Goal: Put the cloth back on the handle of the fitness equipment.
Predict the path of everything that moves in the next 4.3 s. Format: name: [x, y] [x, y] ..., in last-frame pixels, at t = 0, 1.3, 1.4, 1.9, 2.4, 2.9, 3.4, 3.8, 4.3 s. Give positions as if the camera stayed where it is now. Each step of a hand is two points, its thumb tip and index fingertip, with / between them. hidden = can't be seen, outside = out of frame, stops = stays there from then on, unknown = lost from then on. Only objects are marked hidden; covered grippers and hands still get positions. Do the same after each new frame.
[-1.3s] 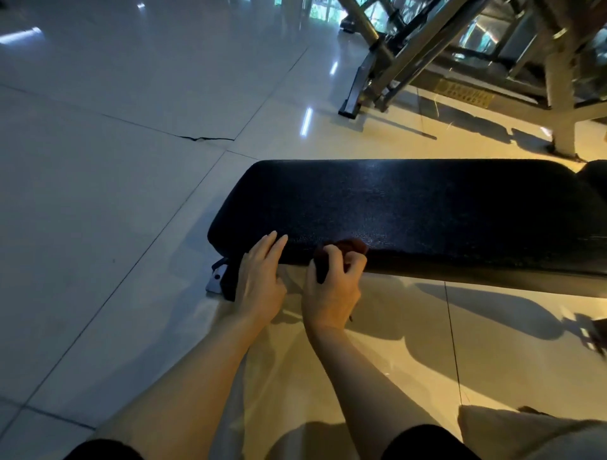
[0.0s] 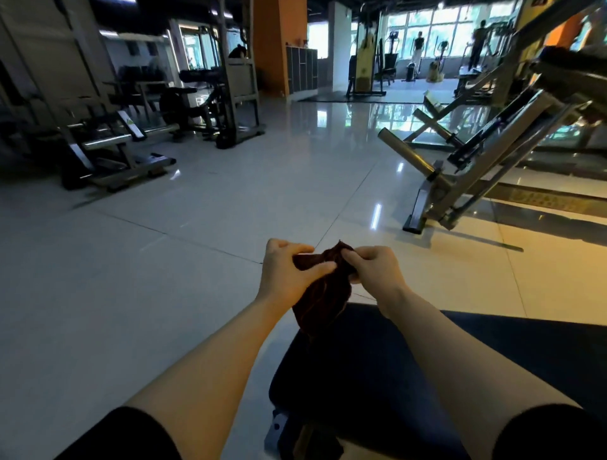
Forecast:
dark red cloth: [322, 289] outside outside outside outside outside outside outside outside
left hand: [328, 266]/[315, 250] outside outside outside outside outside outside outside outside
right hand: [344, 252]/[342, 269] outside outside outside outside outside outside outside outside

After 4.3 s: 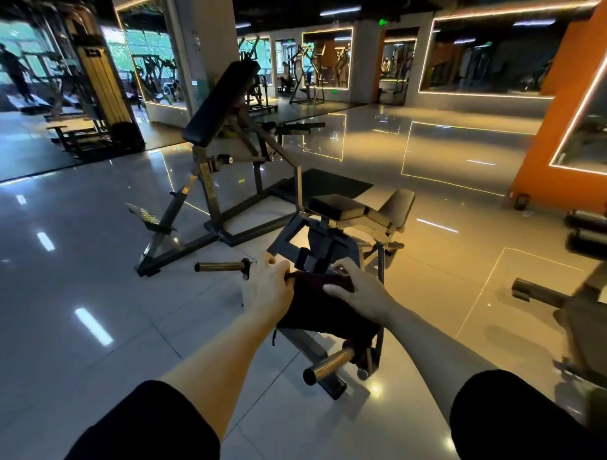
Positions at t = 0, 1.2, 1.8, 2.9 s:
dark red cloth: [324, 308] [334, 270] [331, 326] [324, 366]
left hand: [290, 274]/[287, 274] [339, 260]/[344, 257] [324, 326]/[328, 321] [322, 365]/[325, 358]
right hand: [325, 287]/[331, 274] [343, 268]/[354, 249] [340, 328]/[333, 324] [327, 373]/[329, 359]

